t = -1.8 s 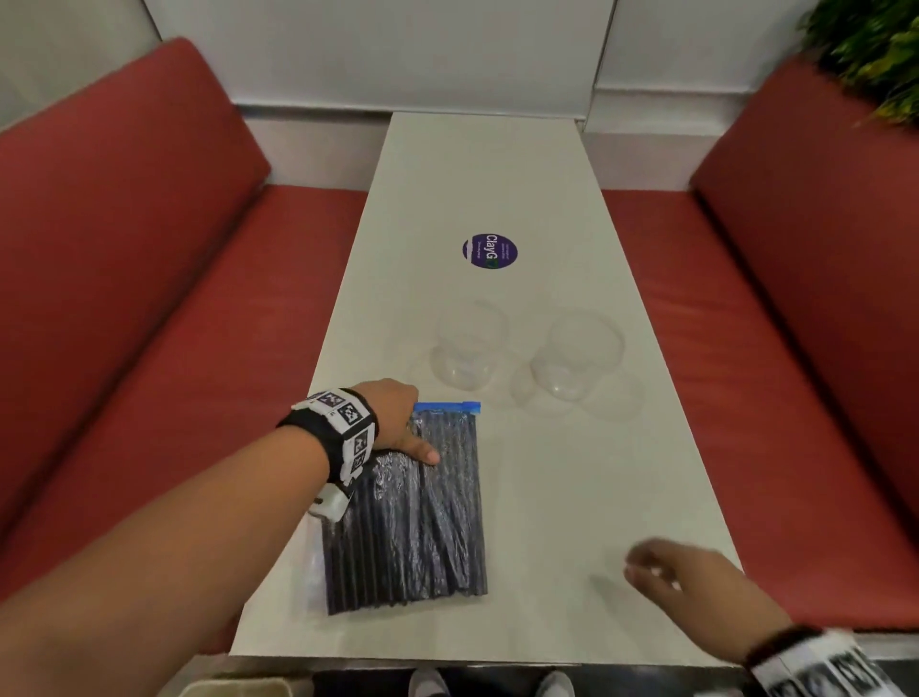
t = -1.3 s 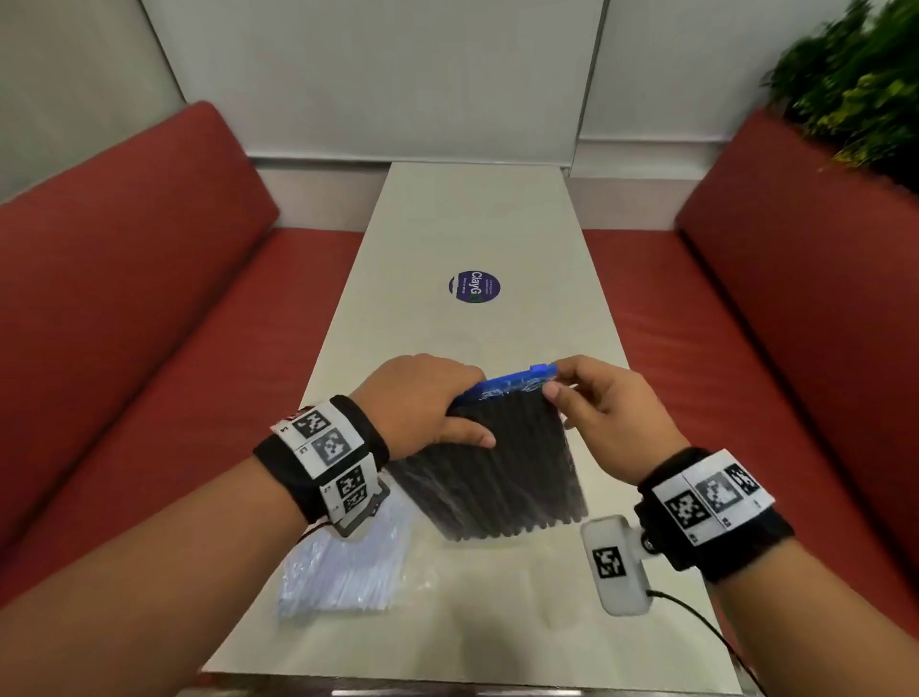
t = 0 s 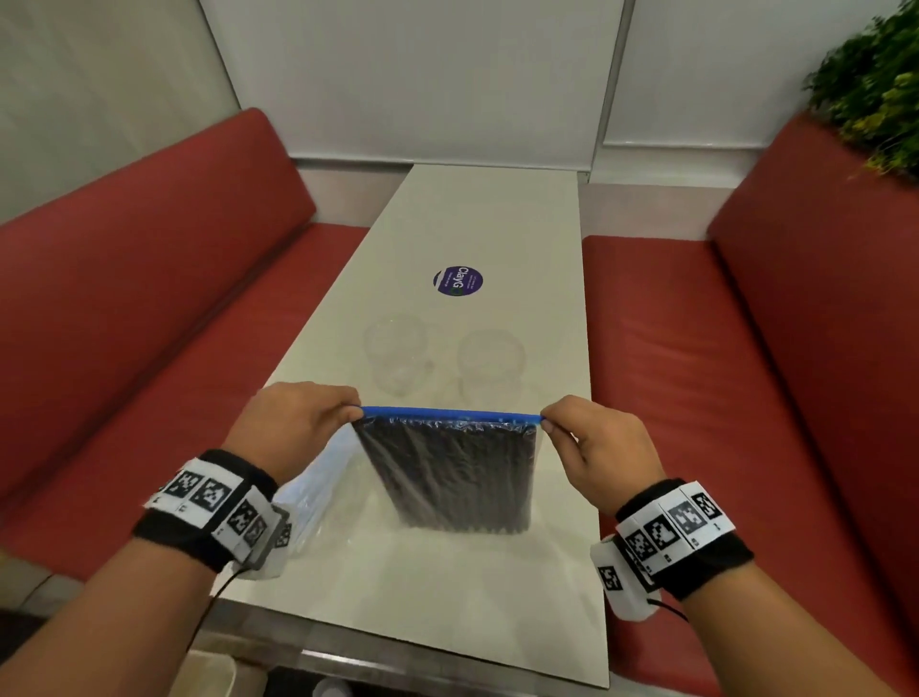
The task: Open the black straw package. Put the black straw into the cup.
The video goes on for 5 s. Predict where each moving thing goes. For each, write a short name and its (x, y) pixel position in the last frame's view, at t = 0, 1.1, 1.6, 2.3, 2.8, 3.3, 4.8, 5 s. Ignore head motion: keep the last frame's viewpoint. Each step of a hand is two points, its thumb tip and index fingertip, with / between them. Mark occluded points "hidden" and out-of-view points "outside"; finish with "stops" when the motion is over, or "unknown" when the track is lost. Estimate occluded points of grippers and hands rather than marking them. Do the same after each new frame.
clear zip bag with blue seal: (454, 469) (337, 365) (366, 356) (370, 353) (364, 352) (340, 385) (384, 361) (384, 351)
bunch of black straws: (454, 474) (334, 370) (361, 360) (366, 349) (360, 345) (338, 378) (381, 364) (381, 355)
left hand: (362, 405)/(359, 416) (335, 349)/(346, 301) (321, 295)/(314, 249) (308, 317)/(304, 295) (331, 377)/(353, 296) (333, 352)/(356, 343) (386, 318)/(379, 317) (384, 318)/(390, 327)
right hand: (547, 424)/(540, 426) (349, 387)/(383, 300) (366, 388)/(383, 353) (372, 388)/(392, 345) (347, 377)/(372, 334) (364, 347)/(347, 323) (386, 325)/(397, 351) (392, 327)/(398, 350)

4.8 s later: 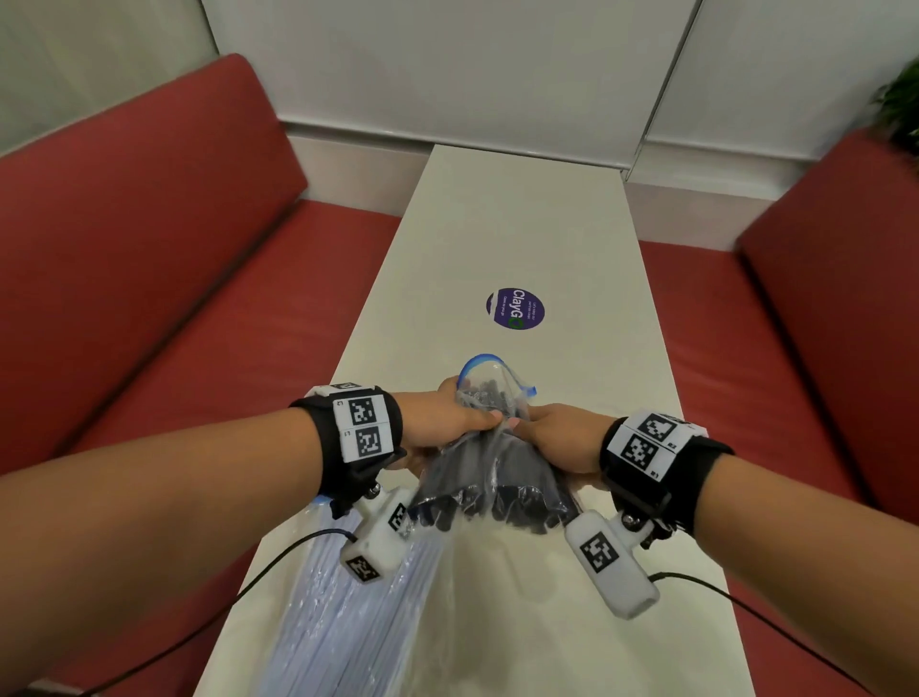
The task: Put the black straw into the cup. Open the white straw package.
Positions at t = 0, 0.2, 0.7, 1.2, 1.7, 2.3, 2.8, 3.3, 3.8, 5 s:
clear zip bag with blue seal: (490, 460) (491, 448) (496, 405) (496, 385) (503, 341) (549, 242) (521, 570) (545, 602) stops
bunch of black straws: (490, 467) (492, 456) (496, 409) (493, 388) stops
left hand: (510, 417)/(478, 396) (506, 415)/(509, 424) (470, 357)/(461, 376) (452, 382)/(461, 416) (480, 402)/(484, 359) (471, 272)/(472, 278) (472, 561)/(456, 572) (465, 421)/(426, 360) (492, 376)/(481, 345) (329, 609)/(323, 509)
right hand: (499, 417)/(499, 440) (502, 416)/(502, 440) (543, 384)/(524, 399) (493, 415)/(500, 414) (521, 370)/(504, 381) (583, 278)/(556, 274) (584, 558)/(591, 584) (510, 411)/(542, 381) (504, 364)/(510, 336) (390, 579)/(411, 546)

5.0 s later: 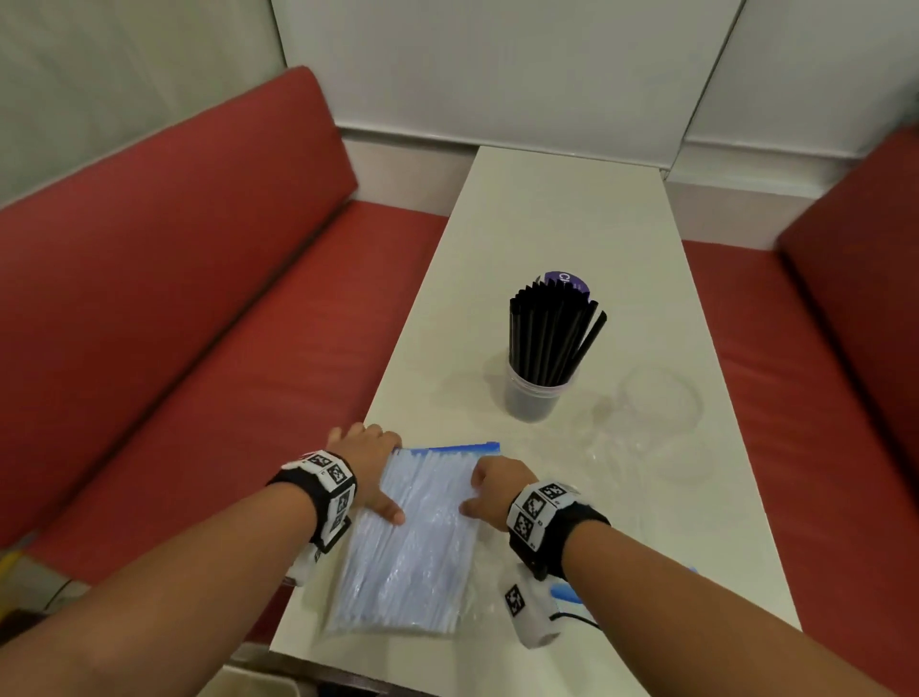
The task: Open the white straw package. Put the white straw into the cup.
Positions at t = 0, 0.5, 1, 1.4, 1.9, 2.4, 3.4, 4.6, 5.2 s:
clear zip bag with blue seal: (412, 537) (387, 444) (585, 372) (745, 451) (799, 403) (699, 404) (702, 393) (667, 379) (627, 431)
bunch of white straws: (412, 542) (386, 451) (595, 386) (774, 469) (833, 422) (730, 415) (716, 399) (704, 370) (662, 409)
left hand: (408, 526)/(395, 450) (388, 413)/(346, 397) (540, 304)/(529, 311) (888, 320)/(876, 317) (719, 355)/(709, 355) (806, 398)/(729, 341) (735, 333)/(743, 303) (743, 427)/(668, 344) (697, 437)/(666, 387)
right hand: (461, 504)/(476, 482) (468, 376)/(469, 379) (737, 264)/(718, 255) (861, 319)/(843, 337) outside (842, 317)/(794, 324) (678, 422)/(693, 386) (755, 345)/(727, 360) (691, 401)/(729, 460)

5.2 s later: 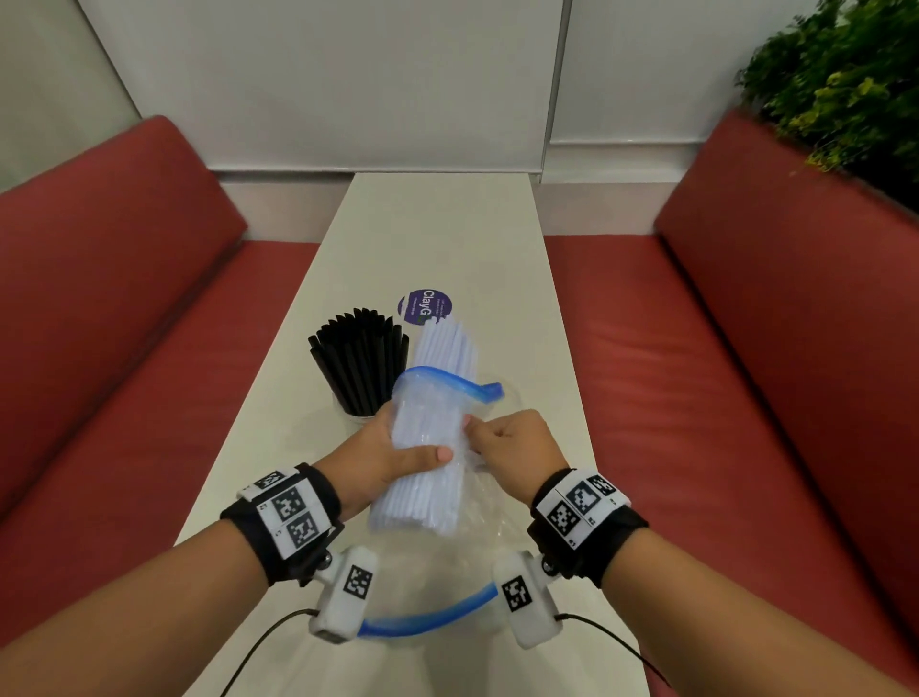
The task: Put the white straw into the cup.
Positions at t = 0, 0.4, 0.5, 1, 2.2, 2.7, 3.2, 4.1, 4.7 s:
clear zip bag with blue seal: (438, 448) (448, 462) (450, 458) (472, 432) (466, 387) (463, 335) (448, 282) (351, 542) (350, 581)
bunch of white straws: (432, 428) (449, 447) (450, 445) (446, 438) (461, 393) (460, 391) stops
left hand: (449, 453)/(446, 404) (477, 431)/(478, 443) (483, 430)/(480, 453) (480, 416)/(483, 444) (438, 423)/(448, 371) (442, 335)/(435, 332) (404, 291)/(409, 299) (298, 513)/(274, 533) (452, 460)/(412, 408)
right hand: (466, 414)/(489, 469) (492, 437)/(491, 441) (499, 432)/(492, 440) (491, 393)/(487, 405) (480, 413)/(485, 382) (485, 350)/(489, 350) (492, 296)/(486, 294) (381, 512)/(407, 511) (470, 438)/(496, 384)

